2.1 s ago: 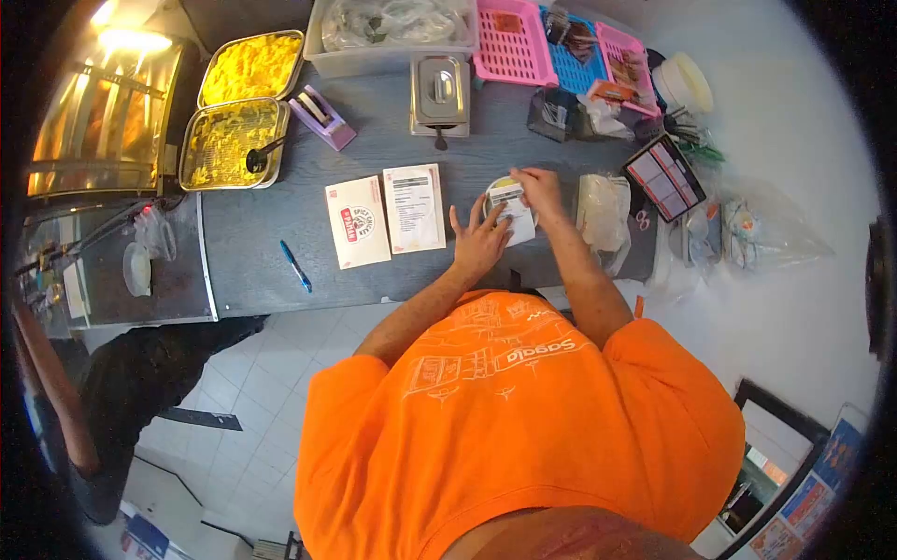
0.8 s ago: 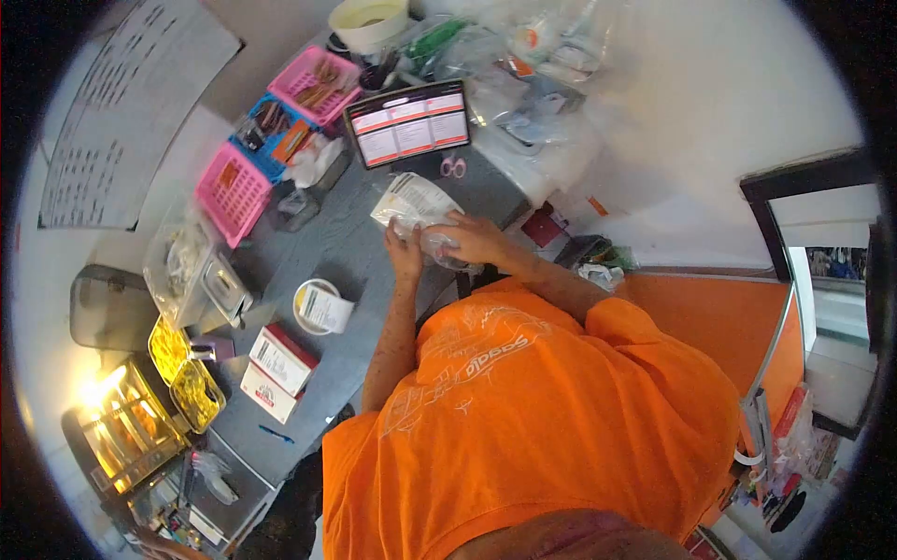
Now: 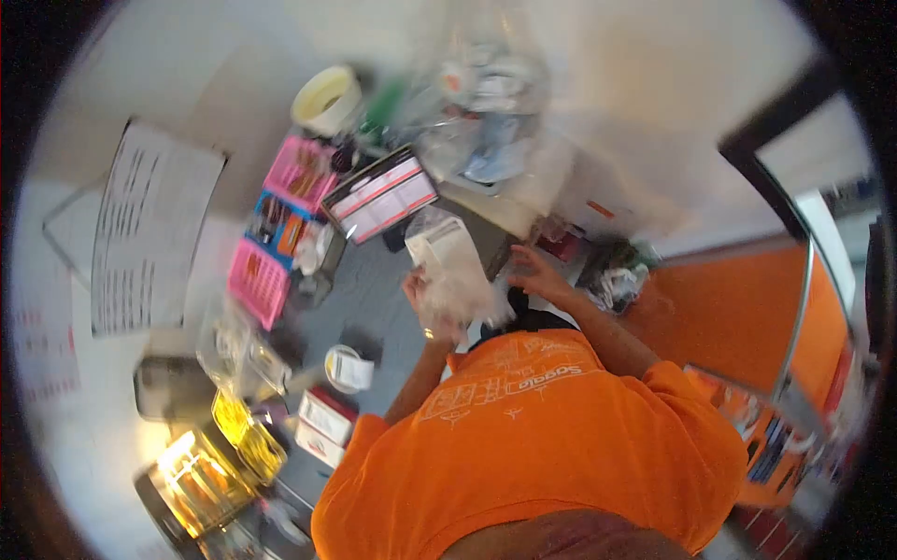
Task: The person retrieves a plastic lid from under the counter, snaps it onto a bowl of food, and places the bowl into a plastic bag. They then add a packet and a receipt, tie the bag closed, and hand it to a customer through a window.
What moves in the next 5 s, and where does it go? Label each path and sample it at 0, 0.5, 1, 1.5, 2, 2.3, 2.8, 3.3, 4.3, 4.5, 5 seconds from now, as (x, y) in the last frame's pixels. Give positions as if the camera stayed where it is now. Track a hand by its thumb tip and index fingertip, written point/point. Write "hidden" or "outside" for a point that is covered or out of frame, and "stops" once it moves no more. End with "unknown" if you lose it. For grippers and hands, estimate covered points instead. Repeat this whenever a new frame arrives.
lidded paper food bowl with label: (348, 368) (348, 368) (348, 368) (348, 368) (348, 368) (348, 368) (368, 348) (406, 300) stops
bagged food box with receipt: (451, 266) (749, 345) (848, 322) (827, 221) (820, 209) (834, 229) hidden hidden (856, 269) stops
clear plastic bag: hidden hidden hidden hidden hidden hidden (541, 178) (542, 170) (420, 110) (455, 216) (600, 287)
left hand: (427, 285)/(420, 269) (750, 368)/(762, 316) (811, 373)/(829, 343) (789, 337)/(799, 308) (649, 301)/(645, 278) (416, 343)/(376, 345) (389, 348)/(350, 341) (452, 189)/(423, 165) (342, 67)/(354, 62) (391, 179)/(409, 161) (565, 269)/(570, 256)
right hand: (508, 279)/(513, 250) (732, 386)/(766, 335) (860, 349)/(858, 325) (843, 242)/(837, 231) (829, 225)/(830, 209) (822, 211)/(821, 195) (554, 192)/(558, 189) (547, 175)/(549, 174) (537, 165)/(544, 144) (475, 166)/(474, 140) (628, 246)/(633, 251)

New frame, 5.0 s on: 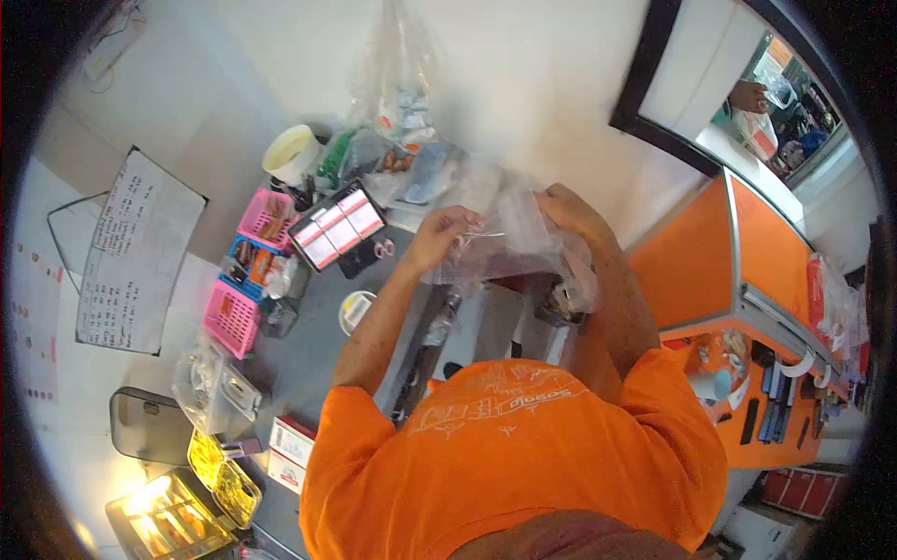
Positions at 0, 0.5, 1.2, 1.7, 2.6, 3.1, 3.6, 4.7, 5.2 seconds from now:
clear plastic bag: (512, 241) (564, 297) (483, 310) (476, 315) (356, 420) (350, 414) (419, 412) (469, 353) (586, 401)
long paper receipt: hidden hidden hidden hidden hidden hidden hidden (515, 373) (654, 422)
left hand: (473, 225)/(478, 218) (563, 298)/(557, 285) (421, 320)/(424, 331) (453, 336)/(438, 328) (326, 473)/(331, 466) (317, 422)/(318, 419) (414, 434)/(415, 432) (499, 353)/(506, 358) (601, 448)/(605, 436)
right hand: (525, 199)/(539, 212) (561, 285)/(568, 292) (558, 290)/(570, 292) (518, 311)/(515, 284) (392, 389)/(386, 393) (407, 380)/(411, 375) (502, 410)/(509, 411) (526, 373)/(524, 362) (715, 426)/(718, 419)

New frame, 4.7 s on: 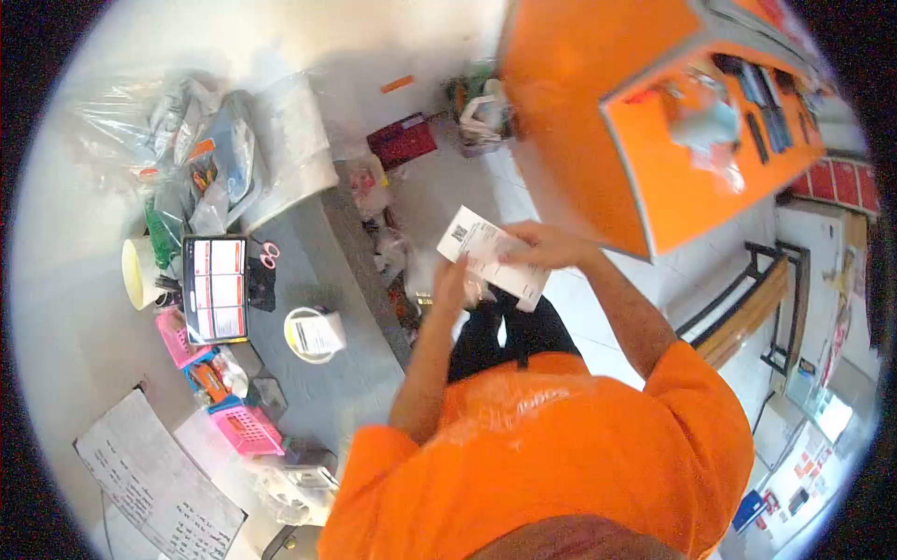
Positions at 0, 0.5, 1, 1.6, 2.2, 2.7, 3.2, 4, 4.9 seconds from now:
lidded paper food bowl with label: (313, 335) (313, 335) (313, 335) (313, 335) (313, 335) (313, 335) (313, 335) (284, 388) (319, 391)
clear plastic bag: (428, 280) (599, 245) (602, 249) (604, 253) (534, 308) (390, 443) (357, 447) (312, 426) (318, 426)
long paper receipt: (492, 258) (690, 211) (768, 86) (769, 57) (801, 90) (786, 85) (786, 85) (786, 85) hidden
left hand: (457, 254)/(469, 248) (652, 283)/(646, 262) (616, 249)/(599, 236) (610, 246)/(590, 235) (491, 313)/(483, 314) (386, 464)/(390, 459) (357, 485)/(361, 479) (318, 449)/(316, 450) (325, 470)/(313, 483)
right hand: (503, 261)/(490, 245) (767, 189)/(765, 178) unknown

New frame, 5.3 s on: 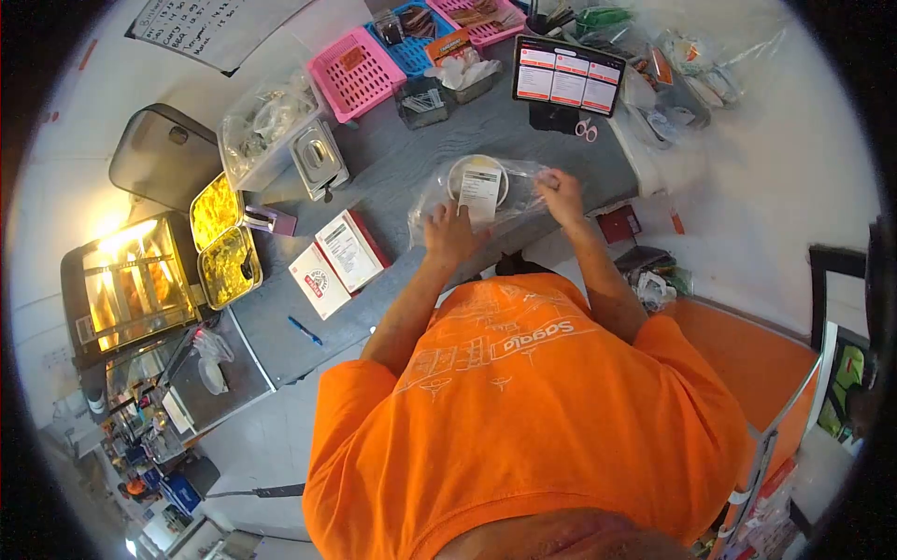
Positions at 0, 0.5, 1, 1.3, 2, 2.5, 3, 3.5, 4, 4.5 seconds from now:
lidded paper food bowl with label: (478, 185) (482, 195) (478, 190) (487, 186) (487, 186) (487, 186) (482, 192) (482, 192) (490, 198) (494, 174)
clear plastic bag: (474, 199) (477, 207) (490, 177) (494, 158) (486, 176) (491, 180) (477, 172) (469, 172) (462, 171) (472, 150)
left hand: (482, 235)/(463, 213) (497, 221)/(488, 191) (495, 193)/(505, 172) (487, 201)/(482, 174) (431, 212)/(416, 210) (436, 210)/(416, 200) (420, 176)/(416, 168) (477, 200)/(450, 168) (495, 196)/(487, 172) (485, 157)/(491, 141)
right hand: (534, 182)/(541, 176) (511, 175)/(519, 161) (531, 125)/(534, 121) (604, 38)/(599, 33) (609, 9)/(606, 7) (489, 207)/(475, 196) (517, 125)/(520, 115) (514, 190)/(508, 140) (476, 190)/(473, 160) (492, 183)/(492, 144)

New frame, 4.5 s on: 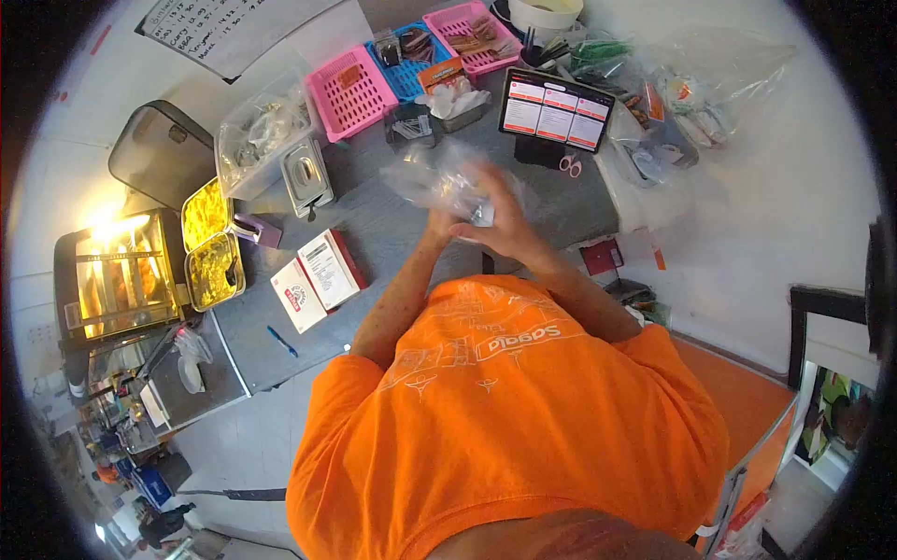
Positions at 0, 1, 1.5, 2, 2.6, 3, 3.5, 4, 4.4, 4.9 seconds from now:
lidded paper food bowl with label: (474, 206) (430, 255) (441, 257) (445, 271) (448, 267) (447, 269) (448, 272) (471, 220) (495, 189) (491, 184)
clear plastic bag: (448, 185) (413, 228) (407, 247) (436, 258) (408, 244) (406, 245) (422, 250) (455, 181) (477, 169) (477, 173)
left hand: (462, 191)/(470, 175) (419, 243)/(405, 231) (438, 274)/(433, 263) (430, 271)/(428, 264) (430, 264)/(430, 253) (428, 263)/(430, 256) (438, 279)/(441, 271) (479, 213)/(476, 205) (545, 213)/(502, 201) (526, 241)/(509, 226)
right hand: (461, 221)/(465, 183) (402, 123)/(404, 123) (394, 114)/(397, 114) (447, 252)/(443, 247) (436, 251)/(437, 252) (436, 259)/(438, 260) (458, 264)/(465, 257) (778, 352)/(782, 358) (805, 474)/(801, 460) (798, 426)/(805, 424)

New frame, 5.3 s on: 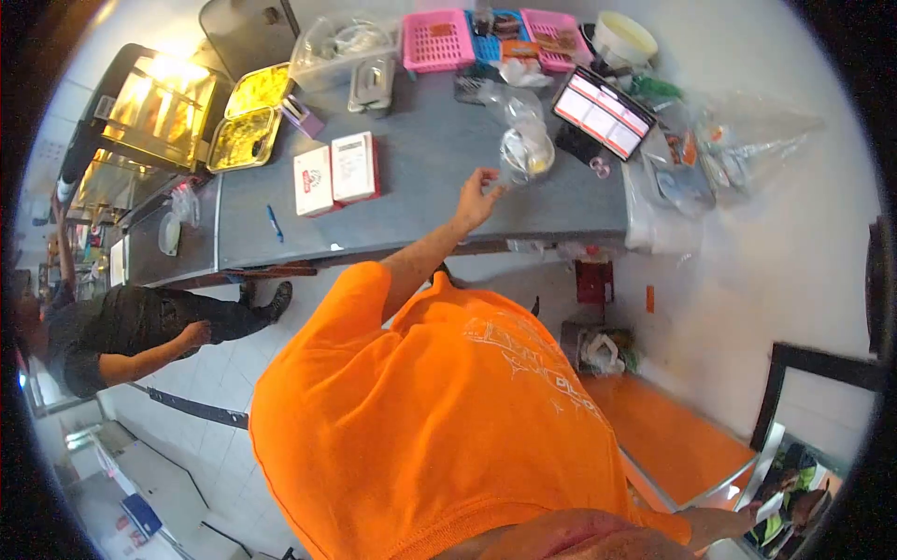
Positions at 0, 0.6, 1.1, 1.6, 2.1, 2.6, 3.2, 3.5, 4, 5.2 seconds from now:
lidded paper food bowl with label: (527, 151) (527, 151) (527, 151) (527, 151) (527, 151) (527, 151) (527, 151) (527, 151) (528, 154) (658, 351)
clear plastic bag: (521, 133) (521, 133) (521, 133) (521, 133) (521, 133) (521, 133) (521, 133) (521, 133) (515, 142) (691, 358)
paper receipt with QR code: (768, 510) (419, 183) (275, 230) (291, 204) (292, 184) (269, 195) (290, 166) (432, 157) (521, 165) (684, 357)
left hand: (504, 188)/(494, 175) (405, 207)/(413, 153) (289, 236)/(294, 233) (300, 207)/(308, 205) (301, 190)/(309, 189) (276, 200)/(289, 195) (301, 171)/(315, 162) (396, 140)/(410, 140) (497, 141)/(502, 144) (672, 243)/(680, 271)
right hand: (764, 464)/(774, 465) (434, 180)/(416, 163) (297, 110)/(308, 115) (308, 123)/(311, 123) (271, 152)/(278, 149) (309, 123)/(314, 125) (322, 156)/(335, 160) (458, 183)/(468, 192) (553, 171)/(552, 173) (689, 392)/(686, 366)

